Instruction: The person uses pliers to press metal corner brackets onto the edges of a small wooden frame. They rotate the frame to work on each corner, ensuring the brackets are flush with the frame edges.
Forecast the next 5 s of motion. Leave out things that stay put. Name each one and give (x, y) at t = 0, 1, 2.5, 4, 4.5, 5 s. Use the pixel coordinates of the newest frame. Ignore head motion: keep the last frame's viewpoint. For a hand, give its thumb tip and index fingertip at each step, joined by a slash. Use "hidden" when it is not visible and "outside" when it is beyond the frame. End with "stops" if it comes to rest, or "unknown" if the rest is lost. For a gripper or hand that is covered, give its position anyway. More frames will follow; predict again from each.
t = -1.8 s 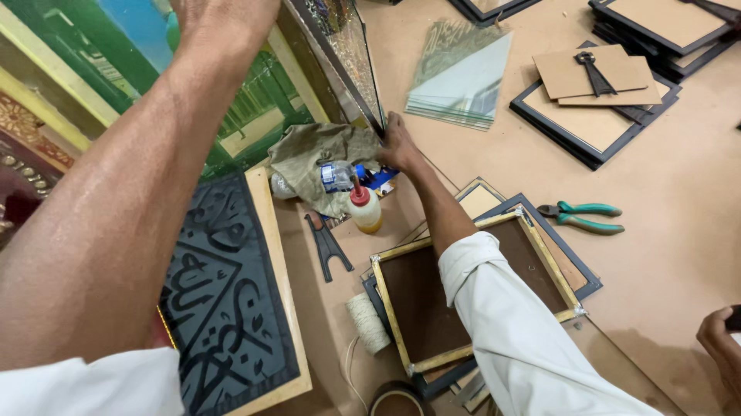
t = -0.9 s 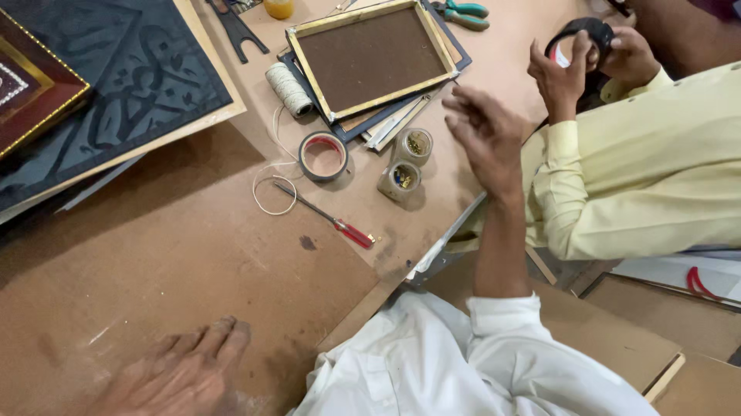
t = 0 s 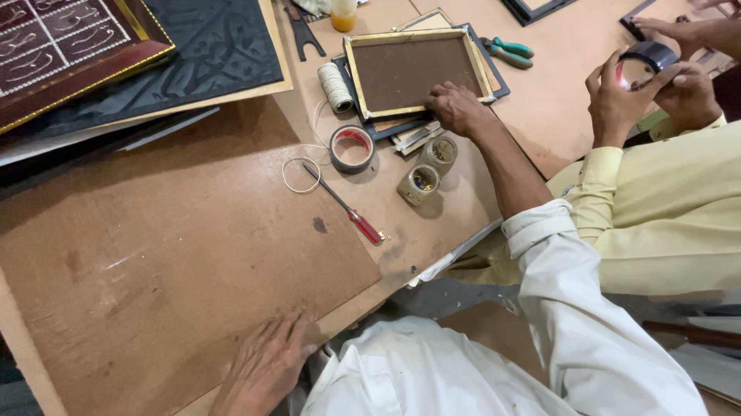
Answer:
small wooden frame with brown backing: (417, 73) (261, 257) (245, 283) (274, 280) (263, 259) (226, 240)
green-handled pliers: (506, 51) hidden hidden (371, 204) (416, 317) (398, 318)
left hand: (313, 345)/(309, 308) (172, 362)/(167, 344) (286, 217)/(279, 202) (293, 213)/(294, 203) (294, 209)/(293, 201) (279, 299)/(285, 288)
right hand: (423, 104)/(402, 96) (282, 342)/(269, 317) unknown

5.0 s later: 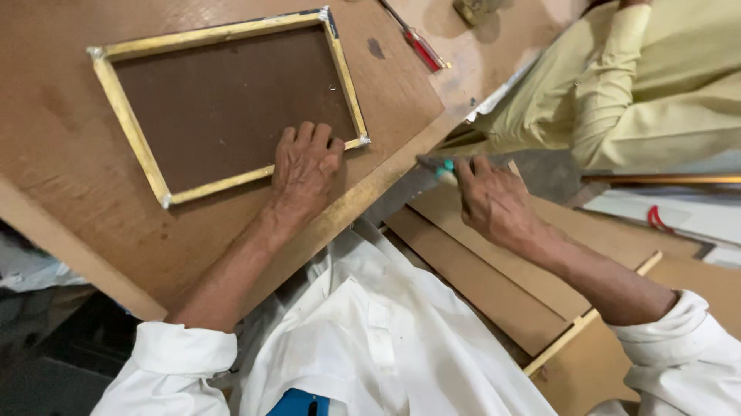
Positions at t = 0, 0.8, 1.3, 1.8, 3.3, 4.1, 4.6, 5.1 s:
small wooden frame with brown backing: (232, 106) (224, 101) (227, 98) (228, 100) (220, 96) (250, 124) (254, 127) (251, 122)
green-handled pliers: (446, 171) (381, 122) (383, 120) (380, 119) (395, 110) (366, 45) (360, 35) outside
left hand: (334, 160)/(338, 146) (336, 146)/(319, 124) (329, 141)/(321, 134) (328, 138)/(321, 138) (336, 119)/(314, 105) (282, 38)/(272, 32) (281, 47)/(277, 33) (272, 36)/(270, 22)
right hand: (458, 197)/(455, 175) (409, 114)/(396, 83) (402, 115)/(390, 79) (406, 111)/(385, 80) (420, 128)/(416, 104) (388, 63)/(398, 31) (376, 48)/(397, 43) (382, 29)/(388, 20)

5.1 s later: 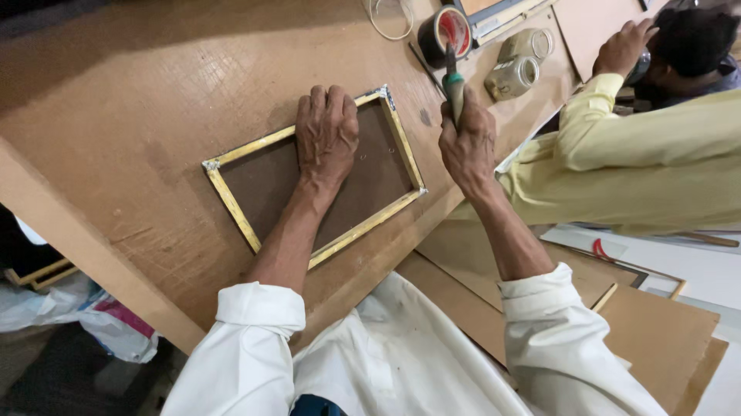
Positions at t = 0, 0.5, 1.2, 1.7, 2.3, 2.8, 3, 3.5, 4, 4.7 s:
green-handled pliers: (454, 86) (411, 92) (407, 93) (416, 85) (413, 95) (410, 90) (412, 102) stops
left hand: (346, 108)/(345, 97) (351, 103)/(343, 102) (345, 106)/(339, 103) (342, 114)/(342, 109) (341, 113)/(342, 107) (354, 114)/(345, 114) (343, 110)/(340, 106) (347, 106)/(340, 102) (345, 100)/(340, 98) (345, 109)/(337, 107)
right hand: (439, 112)/(444, 104) (427, 93)/(429, 61) (432, 99)/(434, 67) (422, 86)/(415, 56) (437, 103)/(436, 70) (435, 85)/(435, 66) (414, 99)/(425, 95) (432, 100)/(430, 70) (424, 97)/(429, 77) (425, 105)/(433, 72)

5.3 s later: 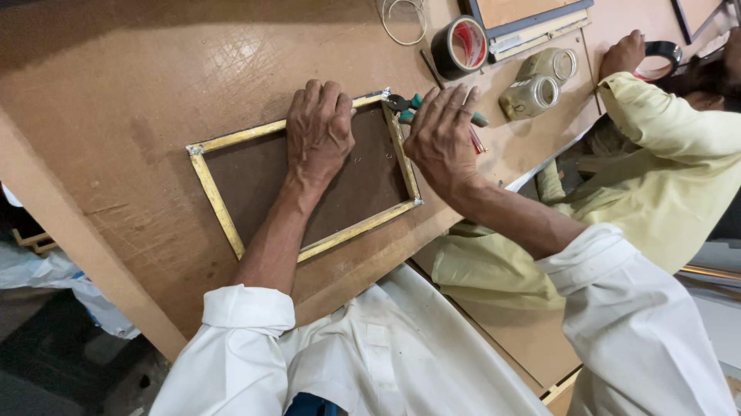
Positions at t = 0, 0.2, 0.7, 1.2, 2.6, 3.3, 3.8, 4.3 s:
green-handled pliers: (417, 110) (410, 108) (492, 51) (411, 133) (414, 100) (404, 103) (420, 95) (417, 132)
left hand: (351, 106)/(343, 104) (346, 105)/(344, 98) (343, 95)/(343, 95) (361, 119)/(366, 82) (360, 101)/(360, 91) (354, 89)/(352, 82) (346, 83)/(351, 78) (373, 105)/(359, 62)
right hand: (430, 123)/(438, 87) (421, 121)/(431, 84) (452, 80)/(456, 70) (434, 164)/(432, 133) (416, 111)/(431, 109) (413, 110)/(434, 79) (420, 87)/(421, 88) (443, 140)/(443, 109)

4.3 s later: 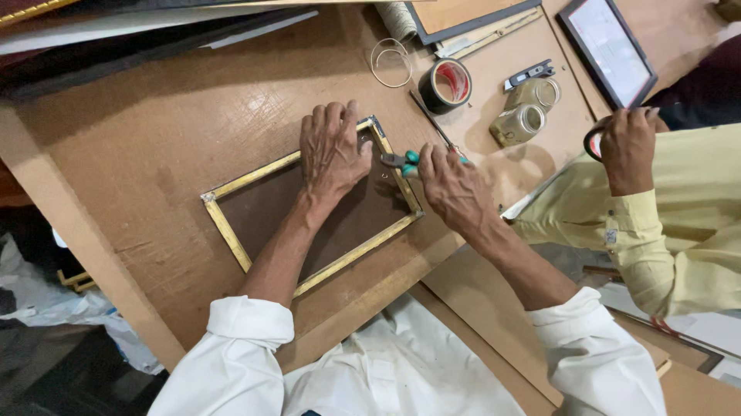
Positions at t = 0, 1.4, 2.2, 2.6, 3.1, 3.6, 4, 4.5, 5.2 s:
small wooden frame with brown backing: (313, 208) (318, 215) (313, 201) (312, 204) (313, 199) (316, 203) (312, 202) (302, 196) (268, 201)
green-handled pliers: (412, 164) (399, 109) (452, 210) (437, 237) (448, 213) (402, 121) (423, 87) (472, 210) (453, 219)
left hand: (369, 143)/(354, 107) (381, 135)/(352, 99) (381, 128)/(367, 96) (381, 107)/(377, 108) (369, 84)/(357, 87) (364, 80)/(353, 78) (352, 73)/(345, 73) (414, 199)/(404, 163) (389, 239)/(369, 228)
right hand: (437, 170)/(434, 143) (408, 100)/(402, 79) (449, 227)/(447, 223) (436, 252)/(434, 251) (441, 224)/(439, 221) (400, 119)/(407, 80) (411, 105)/(407, 90) (466, 218)/(459, 212) (455, 244)/(453, 228)

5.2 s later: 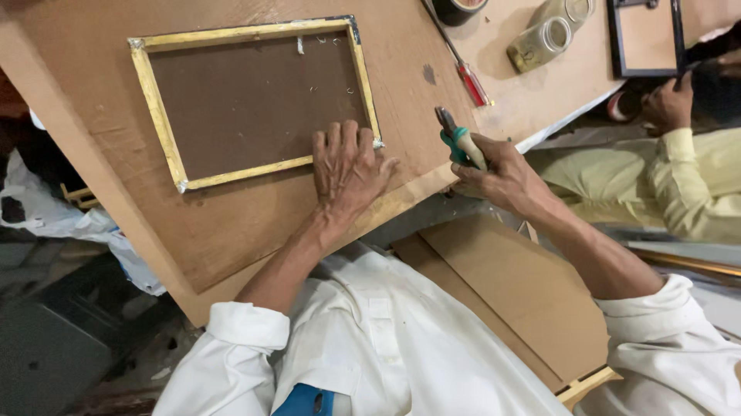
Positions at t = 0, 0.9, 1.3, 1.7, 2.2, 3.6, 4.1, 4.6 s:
small wooden frame with brown backing: (257, 104) (234, 93) (199, 99) (152, 139) outside (258, 95) (259, 117) (271, 122)
green-handled pliers: (459, 141) (440, 137) (450, 155) (437, 153) (441, 137) (360, 181) (266, 207) (243, 210)
left hand: (388, 162)/(367, 147) (324, 165)/(294, 145) (304, 159)/(291, 154) unknown
right hand: (458, 168)/(458, 152) (439, 162)/(435, 144) (439, 172)/(437, 167) (431, 169)/(425, 156) (430, 156)/(424, 133) (380, 195)/(377, 158) (296, 224)/(277, 182) (268, 223)/(260, 183)

